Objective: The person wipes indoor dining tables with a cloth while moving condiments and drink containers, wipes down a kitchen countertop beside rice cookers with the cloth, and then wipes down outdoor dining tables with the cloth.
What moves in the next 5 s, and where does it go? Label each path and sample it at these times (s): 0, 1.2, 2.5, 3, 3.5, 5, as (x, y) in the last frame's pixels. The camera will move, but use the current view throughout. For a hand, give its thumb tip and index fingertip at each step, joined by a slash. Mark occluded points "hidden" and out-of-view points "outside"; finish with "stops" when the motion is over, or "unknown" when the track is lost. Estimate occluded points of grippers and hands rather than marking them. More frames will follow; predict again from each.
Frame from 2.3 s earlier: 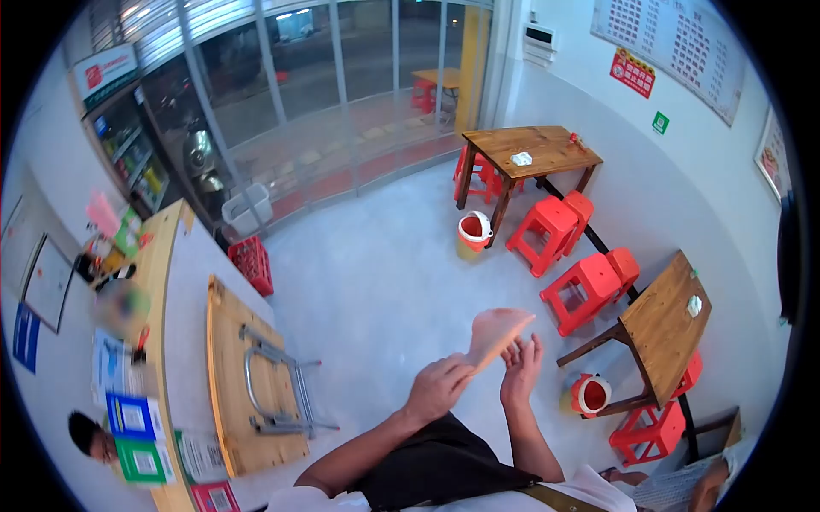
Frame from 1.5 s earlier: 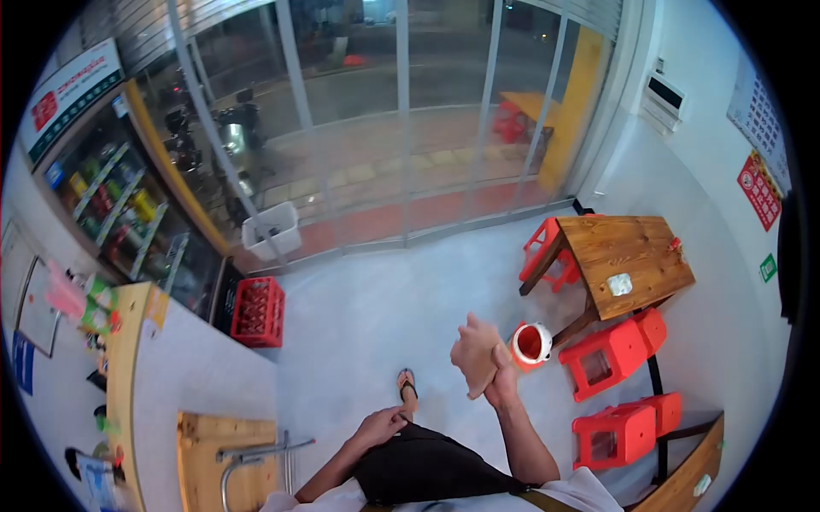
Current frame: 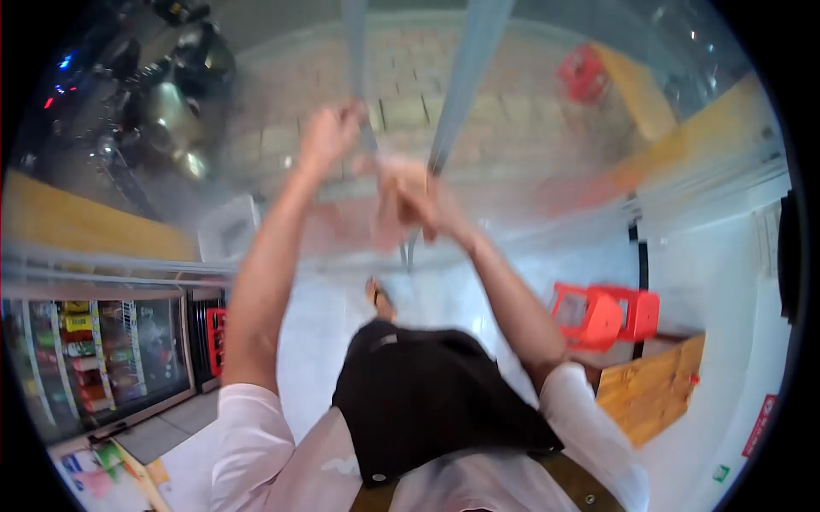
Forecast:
pink cleaning cloth: (397, 202) (545, 105) (655, 128) (608, 61) (642, 91) (621, 52)
sliding glass door panel: (250, 141) (250, 185) hidden hidden hidden hidden
sliding glass door panel: (564, 147) (591, 99) (675, 100) stops
left hand: (361, 113)/(360, 112) (335, 125)/(329, 130) (531, 34)/(529, 37) (566, 28)/(562, 30) (571, 29)/(567, 32) (586, 32)/(580, 37)
right hand: (405, 186)/(392, 178) (555, 102)/(553, 108) (649, 122)/(651, 126) (609, 63)/(608, 64) (638, 88)/(641, 87) (621, 52)/(621, 50)

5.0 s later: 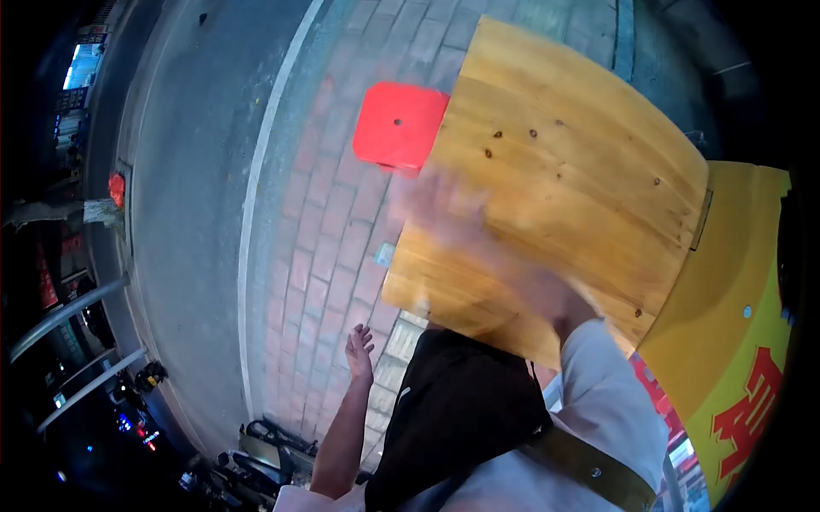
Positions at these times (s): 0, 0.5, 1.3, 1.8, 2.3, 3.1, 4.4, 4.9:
pink cleaning cloth: (436, 202) (418, 283) (569, 163) (547, 333) (595, 295) (633, 342) (681, 262) (604, 375)
left hand: (354, 330)/(362, 325) (353, 315)/(358, 308) (438, 192)/(417, 183) stops
right hand: (434, 202)/(426, 186) (427, 294)/(416, 278) (553, 180)/(561, 159) (528, 339)/(537, 318) (576, 295)/(590, 278) (642, 325)/(653, 324) (668, 269)/(678, 261) (594, 363)/(606, 370)

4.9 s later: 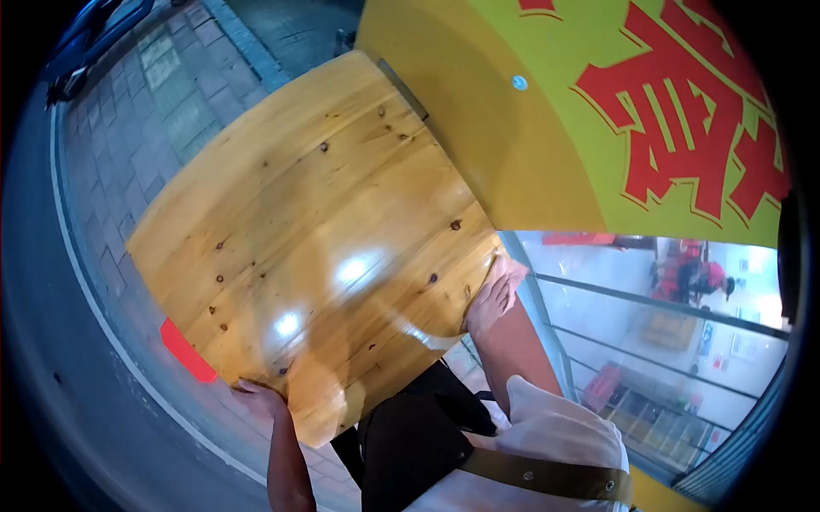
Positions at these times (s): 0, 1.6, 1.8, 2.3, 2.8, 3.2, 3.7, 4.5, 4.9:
pink cleaning cloth: (502, 282) (204, 225) (174, 279) (182, 199) (193, 331) (139, 259) (172, 238) (172, 210) (284, 404)
left hand: (240, 382)/(229, 388) (239, 380)/(230, 388) (238, 381)/(230, 389) (237, 381)/(228, 386) (236, 381)/(224, 386) (235, 383)/(227, 388) (235, 388)/(224, 388) (236, 387)/(225, 387) (217, 441)/(211, 431)
right hand: (482, 289)/(500, 276) (195, 254)/(180, 241) (182, 298)/(167, 287) (157, 205)/(166, 187) (205, 357)/(182, 350) (136, 284)/(121, 270) (183, 257)/(165, 243) (167, 227)/(155, 208) (299, 429)/(283, 420)

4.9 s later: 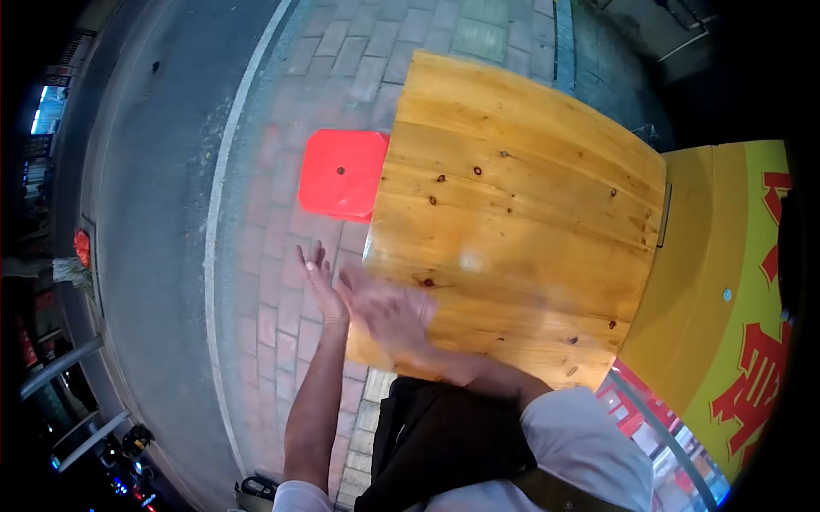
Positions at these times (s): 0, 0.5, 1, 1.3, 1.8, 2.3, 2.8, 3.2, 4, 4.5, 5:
pink cleaning cloth: (387, 302) (412, 166) (363, 307) (409, 323) (430, 327) (419, 322) (365, 307) (391, 199) (366, 357) (437, 365) (582, 384)
left hand: (307, 263)/(299, 247) (305, 348)/(289, 333) (303, 386)/(285, 375) (316, 390)/(303, 375) (316, 392)/(307, 377) (340, 358)/(355, 354) (343, 354)/(356, 344) (337, 353)/(355, 342) (327, 347)/(357, 340) (354, 332)/(364, 331) (349, 327)/(359, 325)
right hand: (372, 332)/(367, 311) (380, 183)/(383, 158) (371, 310)/(361, 292) (417, 288)/(395, 290) (416, 299)/(405, 318) (404, 343)/(401, 318) (348, 312)/(347, 288) (367, 212)/(364, 185) (352, 374)/(347, 355) (429, 349)/(446, 334) (584, 375)/(603, 372)

